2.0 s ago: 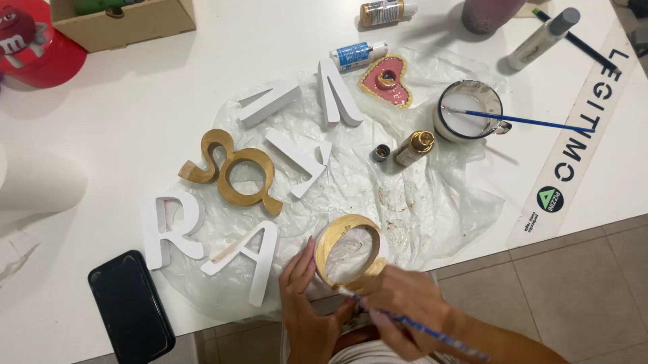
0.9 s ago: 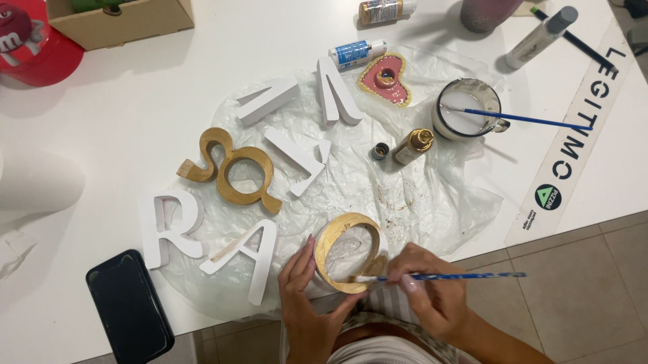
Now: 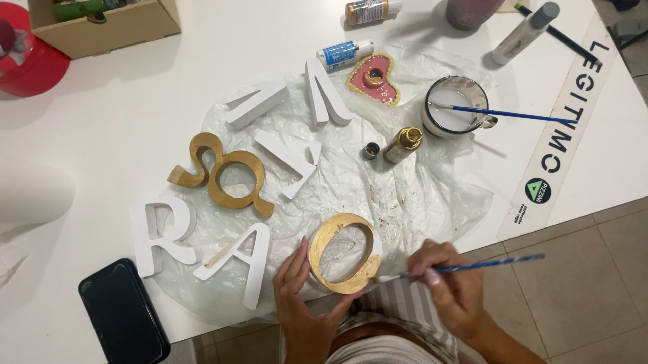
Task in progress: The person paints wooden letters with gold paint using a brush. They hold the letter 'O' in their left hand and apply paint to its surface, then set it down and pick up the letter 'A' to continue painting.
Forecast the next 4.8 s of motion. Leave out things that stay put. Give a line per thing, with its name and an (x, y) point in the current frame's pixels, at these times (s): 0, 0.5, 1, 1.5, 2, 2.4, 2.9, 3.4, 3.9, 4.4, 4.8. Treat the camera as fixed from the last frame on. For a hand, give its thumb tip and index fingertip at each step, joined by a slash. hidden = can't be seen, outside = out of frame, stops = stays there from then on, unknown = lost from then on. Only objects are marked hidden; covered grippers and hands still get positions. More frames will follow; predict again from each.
blue paintbrush with mottled handle: (456, 269) (429, 242) (384, 202) (380, 207) (394, 183) (392, 185) (399, 195) (378, 223) (390, 227) (377, 230) (392, 209)
right hand: (425, 271)/(414, 280) (401, 249)/(394, 248) (369, 215)/(356, 220) (365, 221)/(351, 225) (374, 196)/(364, 195) (372, 198)/(361, 197) (379, 208)/(369, 205) (362, 235)/(349, 234) (375, 238)/(359, 239) (362, 241)/(349, 243) (374, 218)/(363, 217)

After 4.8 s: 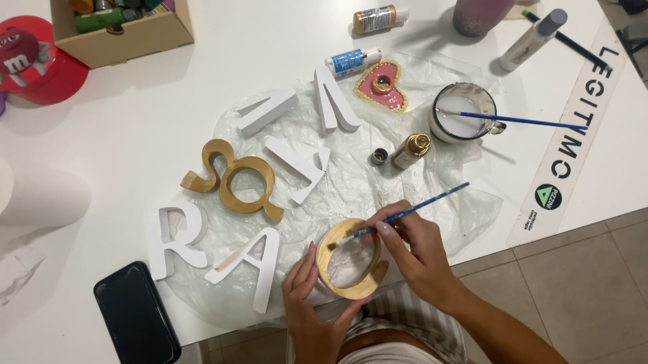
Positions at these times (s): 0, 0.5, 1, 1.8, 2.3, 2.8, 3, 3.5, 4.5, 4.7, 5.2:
blue paintbrush with mottled handle: (399, 215) (390, 207) (409, 202) (434, 243) (593, 160) (526, 141) (568, 147) (446, 210) (441, 199) (436, 197) (422, 216)
left hand: (370, 290)/(319, 269) (369, 290)/(319, 270) (369, 290)/(320, 267) (369, 291)/(318, 267) (368, 292)/(316, 263) stops
right hand: (381, 224)/(369, 223) (372, 218)/(361, 218) (391, 210)/(381, 211) (420, 254)/(408, 256) (515, 146)/(513, 140) (481, 137)/(476, 138) (509, 142)/(502, 142) (431, 221)/(416, 232) (422, 211)/(406, 222) (417, 209)/(403, 215) (407, 232)/(395, 241)

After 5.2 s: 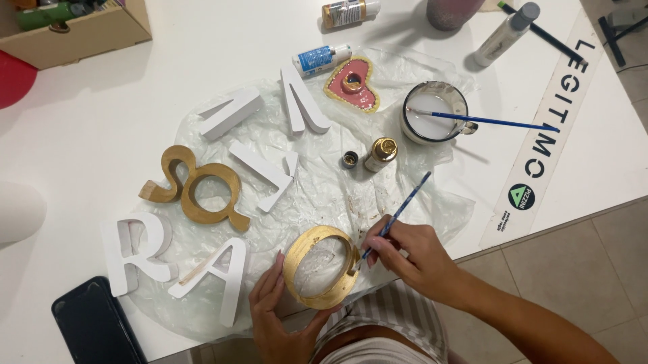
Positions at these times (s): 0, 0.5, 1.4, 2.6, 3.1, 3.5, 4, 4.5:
gold wooden letter O: (321, 267) (322, 267) (321, 267) (314, 274) stops
blue paintbrush with mottled handle: (390, 222) (415, 244) (457, 249) (422, 269) (413, 287) (424, 258) (416, 264) (405, 273)
left hand: (339, 301)/(282, 270) (340, 303)/(282, 271) (339, 303)/(280, 273) (327, 306)/(265, 276) (329, 307)/(258, 283) (326, 304)/(254, 291) (324, 304)/(255, 287) (329, 303)/(257, 284)
right hand: (374, 241)/(363, 249) (382, 244)/(367, 234) (427, 252)/(406, 253) (385, 275)/(375, 273) (372, 300)/(363, 301) (386, 263)/(377, 263) (377, 274)/(368, 274) (368, 282)/(357, 285)

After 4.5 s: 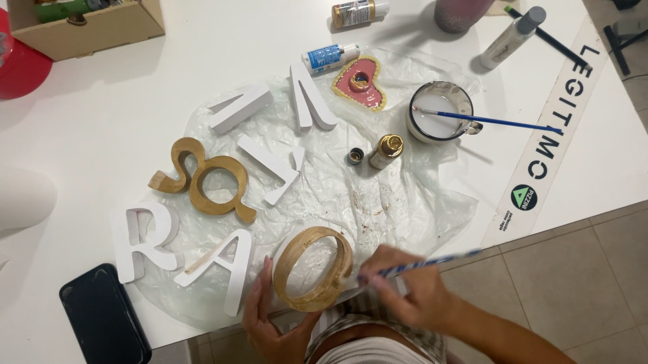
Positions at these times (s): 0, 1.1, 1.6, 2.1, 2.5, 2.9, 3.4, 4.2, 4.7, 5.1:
gold wooden letter O: (313, 269) (305, 266) (304, 267) (303, 266) (301, 266) (299, 264) (299, 262) (299, 264) stops
blue paintbrush with mottled handle: (407, 268) (454, 282) (440, 300) (447, 266) (373, 338) (361, 336) (401, 345) (411, 331) (422, 299) (428, 224)
left hand: (330, 298)/(260, 277) (315, 315)/(257, 282) (313, 314)/(261, 283) (310, 313)/(262, 288) (307, 313)/(261, 290) (304, 306)/(262, 288) (303, 307)/(262, 287) (302, 315)/(261, 291) (300, 314)/(262, 289) (285, 320)/(265, 285)
right hand: (371, 276)/(359, 279) (404, 281)/(395, 280) (403, 277)/(400, 282) (403, 266)/(391, 276) (375, 327)/(381, 339) (366, 329)/(368, 338) (376, 316)/(369, 332) (367, 313)/(374, 324) (354, 291)/(372, 311) (397, 243)/(385, 249)

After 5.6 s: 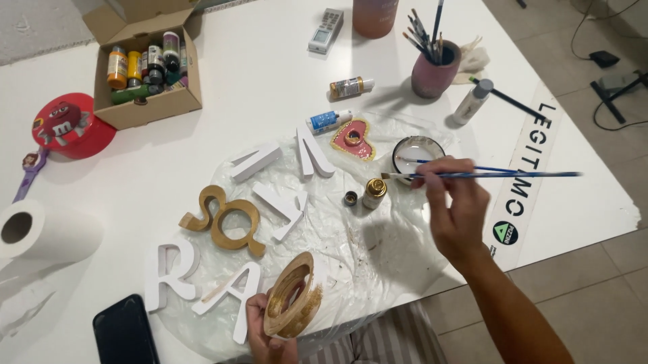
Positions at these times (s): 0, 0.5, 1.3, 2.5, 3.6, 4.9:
gold wooden letter O: (294, 294) (303, 302) (290, 306) (304, 299) (308, 298) (312, 298)
blue paintbrush with mottled handle: (481, 175) (432, 167) (422, 260) (416, 256) (431, 261) (404, 227)
left hand: (279, 343)/(269, 305) (284, 335)/(272, 312) (281, 312)/(277, 311) (290, 316)/(285, 304) (283, 335)/(285, 305) (287, 333)/(288, 304)
right hand: (431, 177)/(425, 175) (400, 176)/(398, 177) (399, 271)/(384, 277) (385, 265)/(372, 270) (381, 278)/(371, 288) (379, 242)/(368, 253)

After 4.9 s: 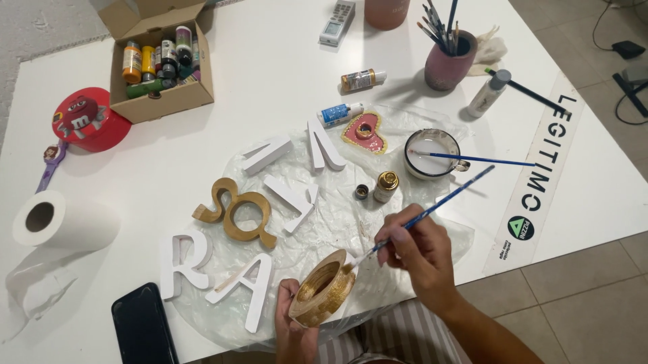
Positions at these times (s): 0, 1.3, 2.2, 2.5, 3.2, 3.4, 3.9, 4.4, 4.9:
gold wooden letter O: (323, 288) (321, 289) (322, 290) (321, 290) (296, 303) (297, 303) (300, 300) (302, 301) (304, 304)
blue paintbrush with mottled handle: (417, 218) (420, 305) (446, 162) (455, 159) (406, 246) (399, 244) (408, 250) (410, 248) (413, 236)
left hand: (298, 321)/(299, 293) (298, 326)/(298, 294) (297, 334)/(297, 293) (298, 304)/(297, 295) (285, 292)/(299, 294) (286, 291)/(298, 295) (287, 292)/(300, 293) (276, 309)/(298, 297) (276, 323)/(298, 298)
right hand: (391, 233)/(380, 244) (373, 284)/(367, 287) (412, 167)/(412, 168) (418, 165)/(417, 166) (392, 253)/(380, 258) (388, 250)/(377, 255) (384, 261)/(376, 266) (385, 260)/(377, 263) (387, 249)/(379, 252)

